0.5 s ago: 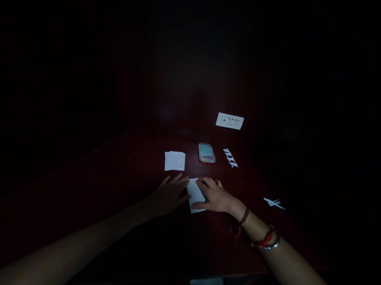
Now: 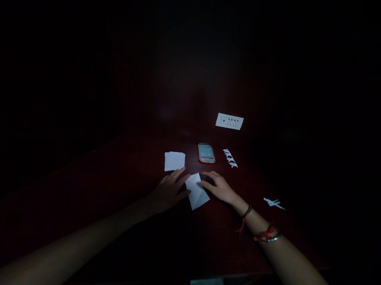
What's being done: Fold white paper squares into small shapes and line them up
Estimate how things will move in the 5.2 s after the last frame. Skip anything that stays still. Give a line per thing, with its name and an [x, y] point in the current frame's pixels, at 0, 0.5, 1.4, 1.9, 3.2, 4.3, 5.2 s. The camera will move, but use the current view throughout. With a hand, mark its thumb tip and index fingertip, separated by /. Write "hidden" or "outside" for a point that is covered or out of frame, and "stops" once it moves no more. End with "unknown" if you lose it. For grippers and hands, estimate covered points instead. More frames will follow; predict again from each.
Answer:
left hand: [190, 191]/[191, 175] [192, 194]/[192, 176] [191, 193]/[198, 173] [190, 194]/[200, 174] [190, 195]/[202, 179] [193, 195]/[196, 182] [194, 185]/[194, 183]
right hand: [202, 184]/[200, 174] [205, 185]/[202, 179] [203, 187]/[199, 178] [205, 182]/[203, 189] [206, 185]/[201, 181] [203, 190]/[200, 183] [201, 183]/[198, 185]

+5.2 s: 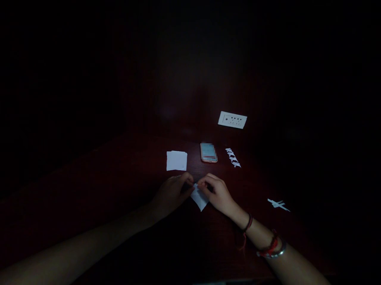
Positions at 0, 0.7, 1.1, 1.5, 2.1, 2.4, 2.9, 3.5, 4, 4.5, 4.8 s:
white paper square: [199, 197] [196, 197] [193, 198] [194, 196] [193, 200] [191, 199] [190, 202] [190, 202] [191, 200] [191, 197] [195, 197]
left hand: [193, 187]/[194, 185] [195, 186]/[195, 181] [194, 186]/[195, 175] [192, 185]/[195, 169] [194, 188]/[192, 189] [192, 186]/[191, 189] [192, 190]/[192, 191] [192, 188]/[194, 191] [193, 188]/[191, 191] [191, 185]/[186, 191] [190, 188]/[189, 188]

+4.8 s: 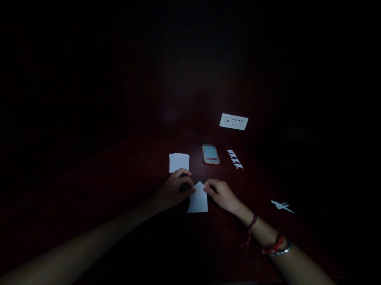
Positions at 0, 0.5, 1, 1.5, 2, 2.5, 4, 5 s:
white paper square: [198, 198] [198, 197] [200, 194] [200, 191] [199, 190] [197, 190] [199, 194] [201, 195]
left hand: [194, 188]/[193, 189] [191, 184]/[189, 188] [190, 190]/[196, 177] [190, 193]/[192, 197] [189, 192]/[198, 182] [193, 197]/[198, 179] [194, 189]/[198, 180] [193, 199]/[199, 184]
right hand: [205, 188]/[204, 191] [204, 191]/[202, 182] [209, 189]/[205, 178] [208, 188]/[206, 176] [209, 197]/[207, 179] [207, 194]/[205, 176] [207, 187]/[206, 177] [205, 191]/[202, 187]

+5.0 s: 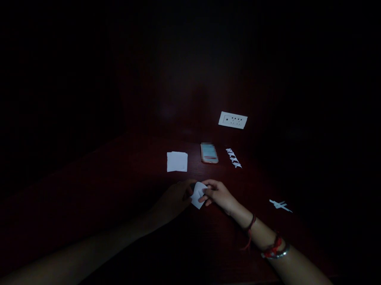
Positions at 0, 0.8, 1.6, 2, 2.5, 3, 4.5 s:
left hand: [190, 199]/[197, 183] [192, 196]/[195, 180] [195, 193]/[197, 184] [192, 197]/[195, 196] [194, 203]/[193, 197] [194, 190]/[195, 193] [195, 196]/[195, 189]
right hand: [203, 191]/[200, 186] [202, 189]/[194, 190] [202, 188]/[193, 191] [199, 193]/[195, 192] [199, 201]/[195, 193] [200, 191]/[196, 189] [201, 187]/[201, 190]

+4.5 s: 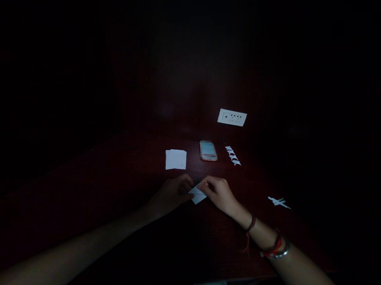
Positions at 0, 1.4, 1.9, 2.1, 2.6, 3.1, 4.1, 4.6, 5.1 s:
left hand: [194, 195]/[194, 188] [193, 193]/[194, 194] [193, 192]/[195, 194] [194, 190]/[195, 192] [191, 191]/[193, 189] [189, 202]/[196, 200] [189, 203]/[200, 193] [189, 202]/[200, 195] [182, 203]/[201, 196]
right hand: [200, 186]/[201, 189] [199, 195]/[199, 196] [199, 190]/[198, 193] [201, 186]/[201, 191] [200, 192]/[199, 192] [200, 205]/[197, 194] [205, 191]/[204, 194] stops

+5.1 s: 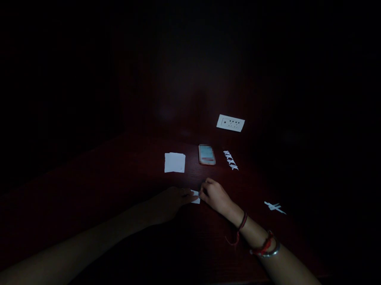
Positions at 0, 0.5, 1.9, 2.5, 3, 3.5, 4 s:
left hand: [179, 206]/[198, 199] [178, 208]/[196, 198] [175, 203]/[195, 197] [175, 202]/[195, 199] stops
right hand: [201, 192]/[202, 194] [204, 188]/[202, 190] [198, 200]/[194, 198] [199, 200]/[194, 199] [199, 202]/[195, 201] [200, 195]/[194, 196] [201, 197]/[196, 197]

